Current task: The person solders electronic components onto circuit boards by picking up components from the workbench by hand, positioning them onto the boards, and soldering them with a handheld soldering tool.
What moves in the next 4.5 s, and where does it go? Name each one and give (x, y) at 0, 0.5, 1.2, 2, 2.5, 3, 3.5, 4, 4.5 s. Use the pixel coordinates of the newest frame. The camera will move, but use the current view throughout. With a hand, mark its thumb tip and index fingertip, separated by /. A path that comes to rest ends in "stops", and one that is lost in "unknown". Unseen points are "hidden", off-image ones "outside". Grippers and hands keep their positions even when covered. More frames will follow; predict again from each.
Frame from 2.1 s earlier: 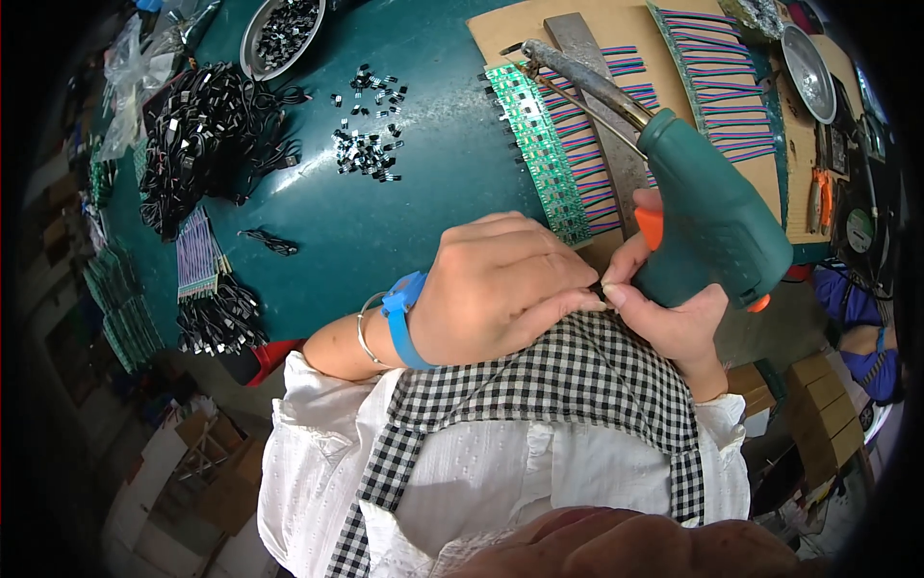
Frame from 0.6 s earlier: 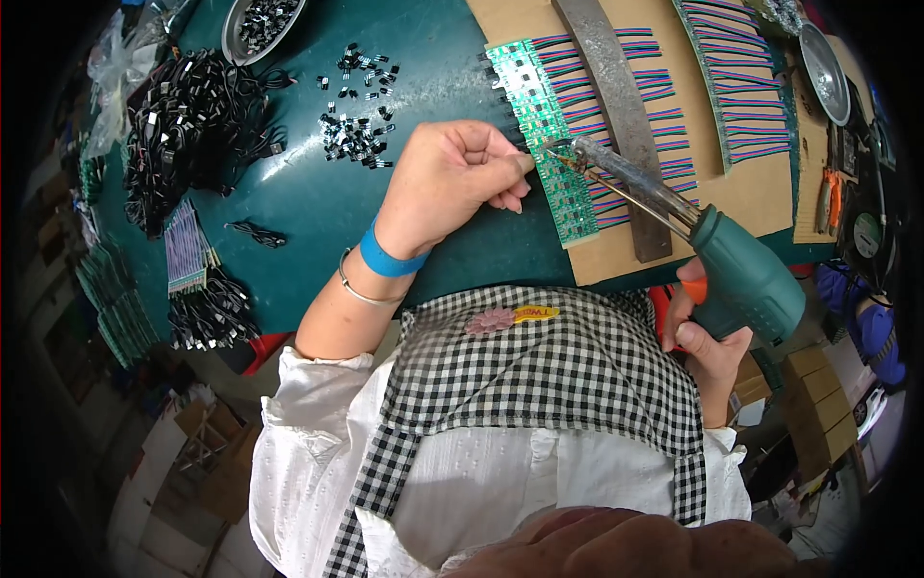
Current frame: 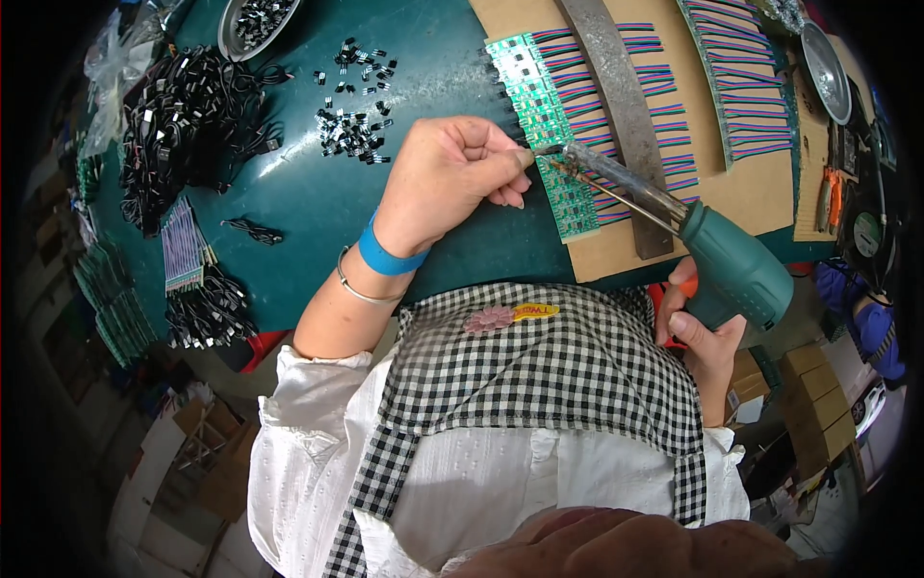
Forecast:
green soldering gun: (712, 249) (742, 251) (764, 234) (757, 226) (711, 194) (678, 205) (747, 241) (727, 267) (713, 262)
small black electronic component: hidden hidden hidden (384, 98) (683, 322) (643, 316) (556, 176) (549, 172) (546, 171)
right hand: (668, 319)/(684, 256) (697, 326)/(700, 258) (720, 318)/(722, 232) (707, 313)/(712, 222) (622, 281)/(660, 197) (612, 285)/(639, 198) (684, 310)/(706, 233) (679, 337)/(691, 267) (670, 329)/(683, 271)

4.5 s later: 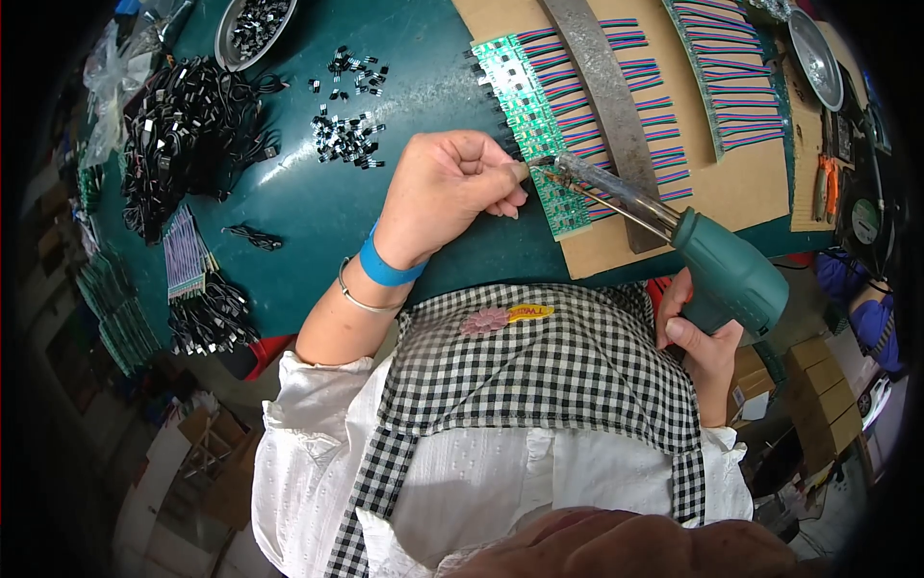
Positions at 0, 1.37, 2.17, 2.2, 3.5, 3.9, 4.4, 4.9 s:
green soldering gun: (707, 254) (711, 259) (882, 236) (885, 221) (687, 151) (691, 161) (685, 189) (735, 253)
small black electronic component: hidden hidden hidden hidden (608, 251) (605, 259) (555, 239) (532, 183)
left hand: (517, 167)/(519, 177) (519, 167)/(521, 176) (515, 170)/(515, 177) (514, 169)/(515, 176) (593, 257)/(634, 240) (585, 267)/(605, 248) (538, 227)/(539, 232) (522, 183)/(523, 194)
right hand: (666, 324)/(678, 265) (668, 324)/(679, 271) (855, 246)/(861, 192) (860, 227)/(864, 183) (606, 252)/(637, 161) (608, 261)/(642, 180) (611, 264)/(632, 191) (691, 326)/(700, 250)

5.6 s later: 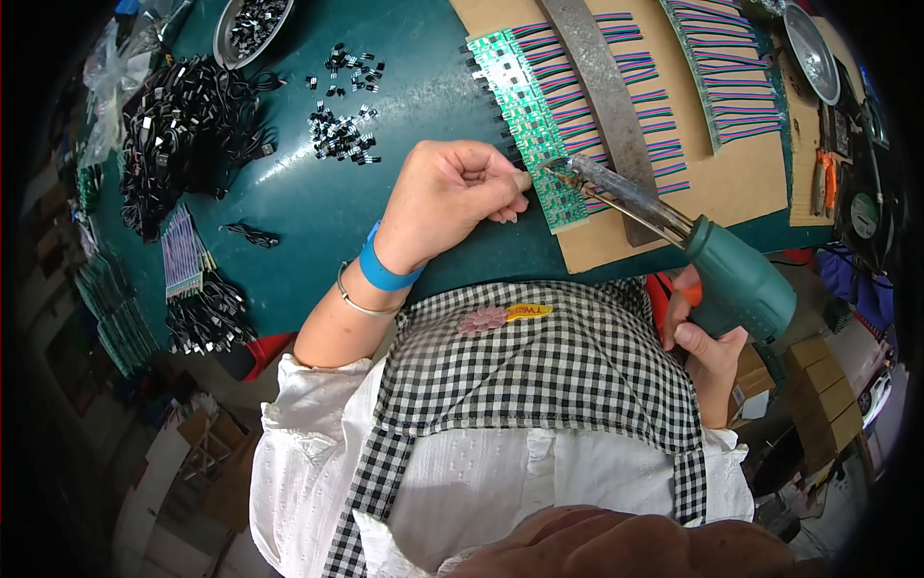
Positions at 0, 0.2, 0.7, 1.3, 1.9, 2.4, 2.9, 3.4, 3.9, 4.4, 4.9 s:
green soldering gun: (718, 262) (708, 259) (707, 260) (709, 265) (710, 265) (710, 268) (714, 260) (713, 263) (722, 273) (727, 269) (743, 270)
right hand: (676, 329)/(683, 269) (671, 327)/(680, 266) (666, 326)/(678, 265) (667, 327)/(677, 267) (666, 327)/(676, 271) (666, 329)/(677, 267) (670, 321)/(681, 272) (667, 325)/(678, 264) (674, 324)/(690, 293) (675, 330)/(691, 279) (687, 334)/(695, 276)

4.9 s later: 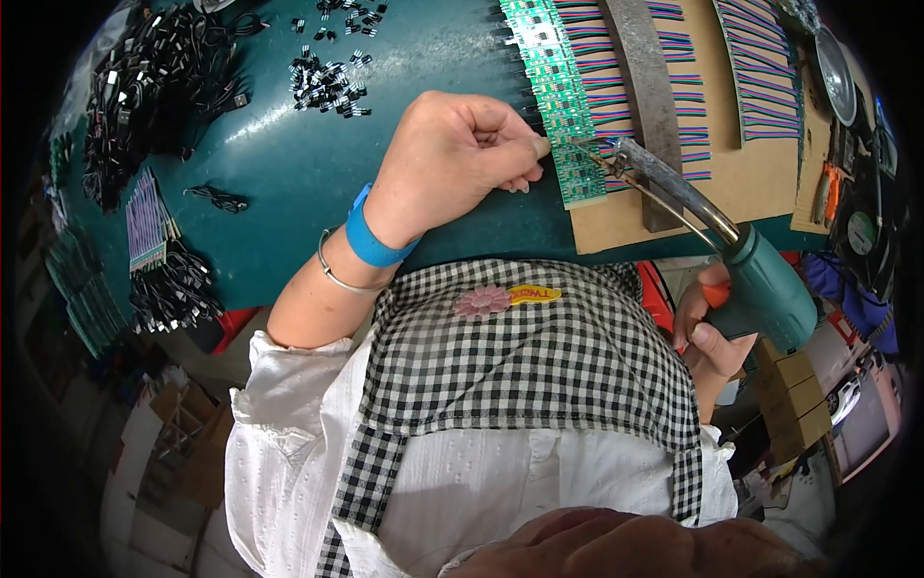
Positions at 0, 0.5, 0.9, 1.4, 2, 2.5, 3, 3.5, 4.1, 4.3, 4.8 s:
green soldering gun: (754, 269) (734, 266) (819, 230) (830, 225) (820, 211) (773, 233) (722, 283) (722, 286) (738, 287) (737, 284) (747, 277)
right hand: (694, 328)/(703, 268) (680, 322)/(686, 267) (810, 300)/(774, 207) (824, 287)/(795, 205) (817, 268)/(799, 226) (722, 297)/(729, 227) (673, 326)/(673, 313) (670, 330)/(672, 318) (683, 335)/(695, 273) stops

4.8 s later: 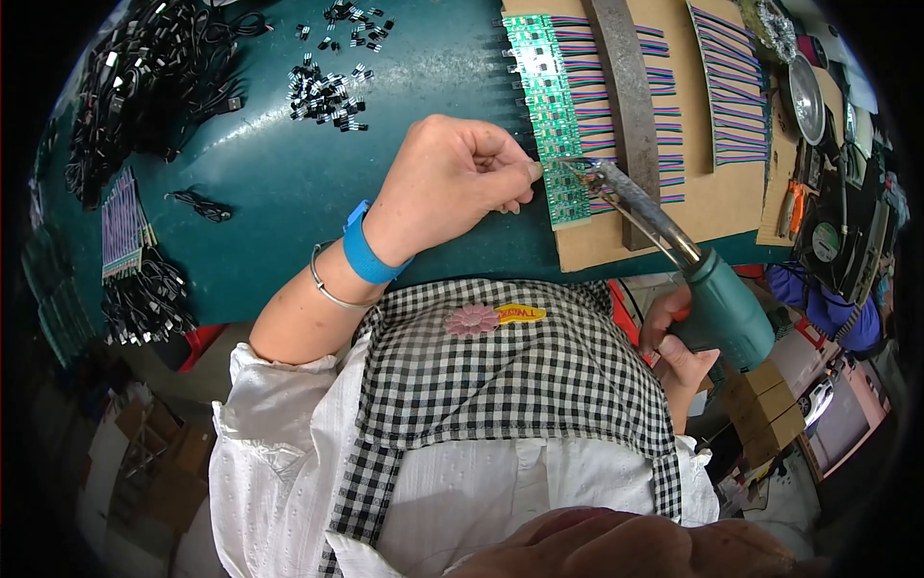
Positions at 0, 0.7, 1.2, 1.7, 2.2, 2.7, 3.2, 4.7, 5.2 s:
green soldering gun: (718, 292) (707, 298) (708, 294) (740, 284) (839, 207) (830, 241) (798, 235) (732, 245) (710, 290)
small black electronic component: hidden hidden hidden hidden hidden (367, 124) (486, 182) (530, 182) (532, 181)
right hand: (659, 345)/(668, 290) (654, 345)/(661, 303) (656, 344)/(662, 299) (689, 344)/(699, 269) (805, 206)/(813, 186) (783, 255)/(797, 213) (725, 290)/(743, 207) (672, 308)/(683, 229) (667, 341)/(672, 284)

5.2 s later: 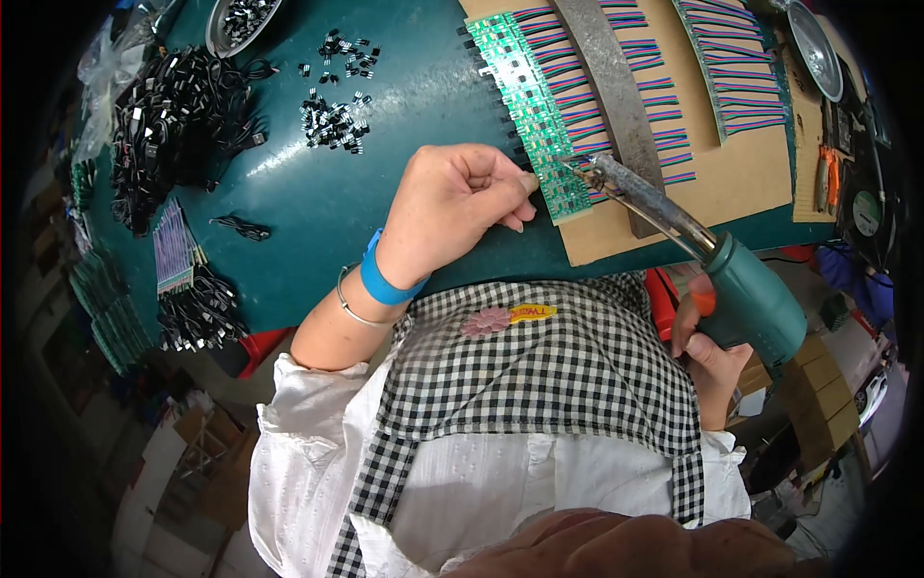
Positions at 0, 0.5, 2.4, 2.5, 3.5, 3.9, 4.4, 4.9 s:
green soldering gun: (736, 277) (721, 276) (729, 289) (725, 287) (727, 288) (745, 287) (730, 288) (776, 274)
right hand: (690, 336)/(697, 273) (676, 334)/(687, 285) (679, 340)/(689, 295) (679, 339)/(688, 296) (676, 338)/(693, 286) (691, 346)/(706, 288) (676, 336)/(699, 303) (719, 338)/(727, 260)

